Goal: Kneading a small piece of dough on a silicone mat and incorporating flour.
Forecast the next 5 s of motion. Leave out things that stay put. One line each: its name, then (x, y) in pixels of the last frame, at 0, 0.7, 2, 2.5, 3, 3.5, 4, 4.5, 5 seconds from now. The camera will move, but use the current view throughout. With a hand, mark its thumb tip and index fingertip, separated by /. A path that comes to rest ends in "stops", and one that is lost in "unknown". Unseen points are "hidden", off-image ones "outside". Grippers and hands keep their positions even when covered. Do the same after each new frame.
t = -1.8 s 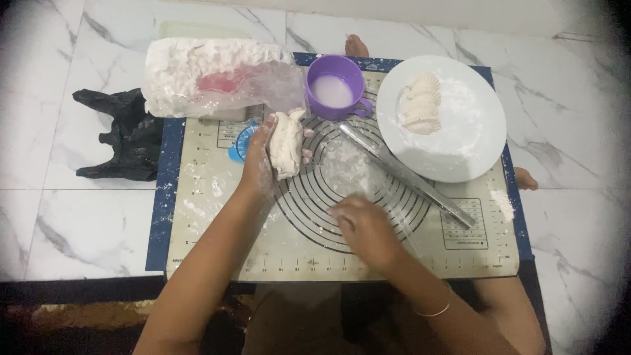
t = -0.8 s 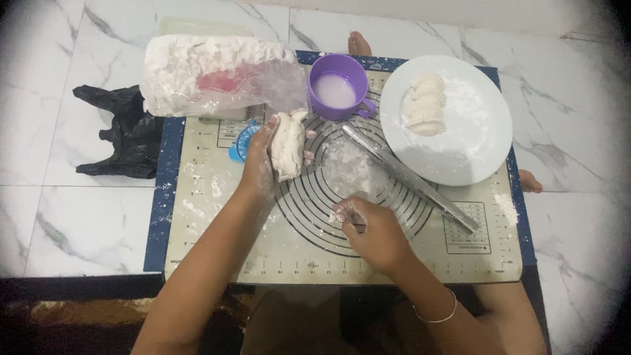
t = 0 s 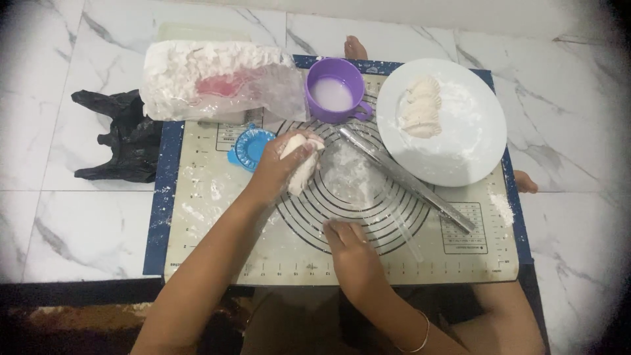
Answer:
lump of white dough: (301, 163) (325, 191) (318, 206) stops
left hand: (311, 149)/(318, 143) (351, 198)/(349, 178) (297, 149)/(324, 135) (289, 145)/(311, 135) (289, 147)/(305, 130) (286, 140)/(300, 129) (286, 140)/(297, 130) (285, 136)/(295, 129) (268, 132)/(292, 128)
right hand: (332, 247)/(324, 224) (350, 229)/(341, 224) (320, 222)/(309, 206) (330, 210)/(328, 187) (328, 100)/(326, 100) (325, 89)/(325, 78) (327, 93)/(331, 88) (329, 89)/(327, 89) (331, 184)/(312, 160)

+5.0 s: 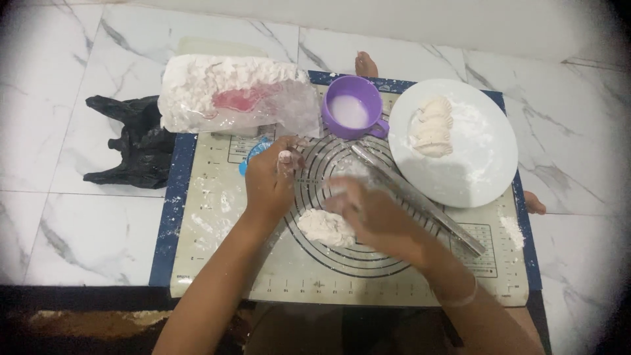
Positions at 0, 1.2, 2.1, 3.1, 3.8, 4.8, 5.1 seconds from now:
lump of white dough: (326, 228) (323, 227) (313, 213) (326, 217) (323, 224) (328, 215) (326, 231)
left hand: (283, 153)/(306, 147) (282, 149)/(305, 148) (284, 149)/(304, 157) (276, 143)/(299, 148) (276, 146)/(301, 149) stops
right hand: (344, 206)/(324, 180) (294, 249)/(303, 207) (291, 216)/(307, 203) (328, 225)/(314, 200) (287, 222)/(312, 211) (299, 212)/(313, 195) (322, 241)/(316, 206)

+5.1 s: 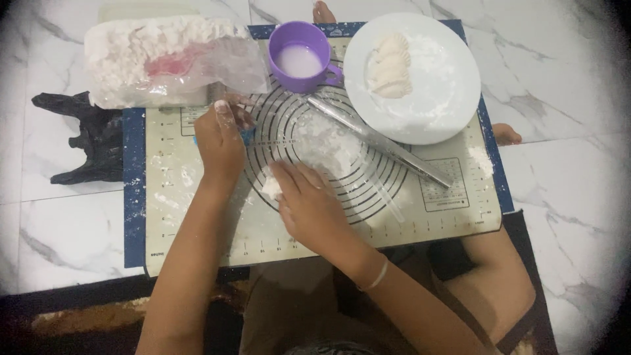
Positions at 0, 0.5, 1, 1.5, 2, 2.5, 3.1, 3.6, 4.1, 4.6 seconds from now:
lump of white dough: (285, 186) (279, 195) (273, 197) (273, 193) (275, 203) (280, 179) (289, 161) (285, 175) (284, 170) (306, 136)
right hand: (282, 197)/(270, 161) (252, 209)/(260, 179) (252, 199)/(259, 186) (252, 189)/(261, 184) (256, 214)/(245, 178) (263, 173)/(268, 149) (265, 167)/(276, 146) (262, 171)/(272, 160) (260, 164)/(269, 159) (296, 122)/(294, 127)

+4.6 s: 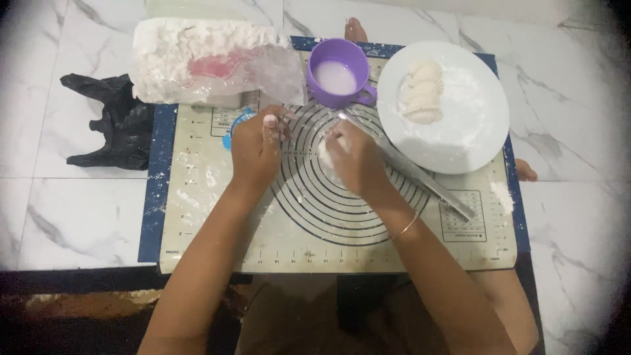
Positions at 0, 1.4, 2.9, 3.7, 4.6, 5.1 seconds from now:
lump of white dough: (335, 151) (340, 159) (331, 148) (342, 168) (341, 158) (333, 154)
left hand: (265, 113)/(293, 121) (315, 131)/(328, 118) (334, 127)/(339, 129) (303, 116)/(333, 133) (354, 155)/(355, 124) (344, 140)/(346, 136)
right hand: (327, 136)/(324, 140) (363, 117)/(345, 119) (359, 134)/(331, 128) (350, 152)/(338, 148) (327, 144)/(359, 124) (309, 173)/(350, 132)

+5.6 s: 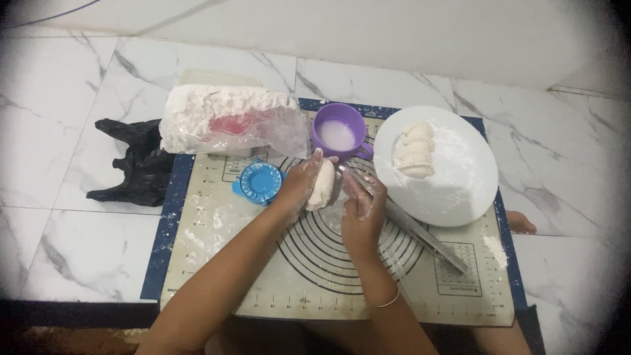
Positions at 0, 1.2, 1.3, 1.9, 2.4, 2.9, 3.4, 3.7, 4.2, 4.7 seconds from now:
lump of white dough: (321, 185) (316, 197) (315, 197) (311, 187) (311, 188) (319, 189) (343, 183) (348, 196) (344, 219) (345, 220)
left hand: (319, 146)/(336, 163) (312, 150)/(324, 182) (310, 150)/(320, 179) (294, 144)/(319, 169) (321, 164)/(322, 170) (334, 176)/(334, 172) (341, 181)/(349, 171) (338, 189)/(348, 173) (325, 173)/(342, 168) (332, 176)/(344, 171)
right hand: (351, 200)/(362, 176) (340, 197)/(357, 177) (343, 198)/(358, 177) (345, 193)/(358, 178) (345, 187)/(364, 175) (354, 186)/(354, 178) (340, 191)/(352, 172) (351, 186)/(357, 176) (355, 194)/(348, 203) (350, 197)/(342, 206)

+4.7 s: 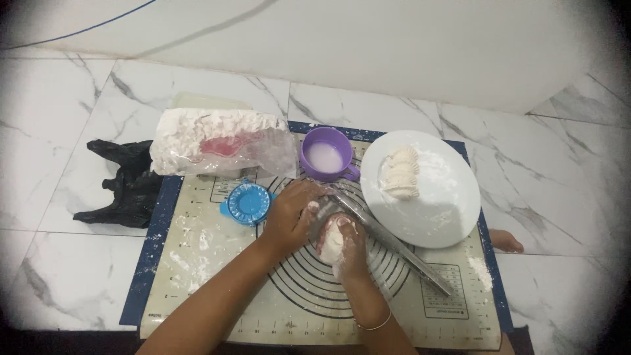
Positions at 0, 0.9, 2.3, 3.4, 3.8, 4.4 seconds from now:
lump of white dough: (333, 242) (325, 234) (328, 233) (299, 221) (304, 224) (322, 228)
left hand: (317, 201)/(331, 195) (339, 225)/(343, 214) (334, 213)/(328, 201) (274, 178)/(300, 201) (290, 188)/(307, 205) (286, 180)/(310, 187)
right hand: (339, 219)/(330, 227) (338, 222)/(327, 211) (363, 215)/(339, 202) (328, 213)/(310, 206) (318, 218)/(307, 211) (327, 210)/(325, 205)

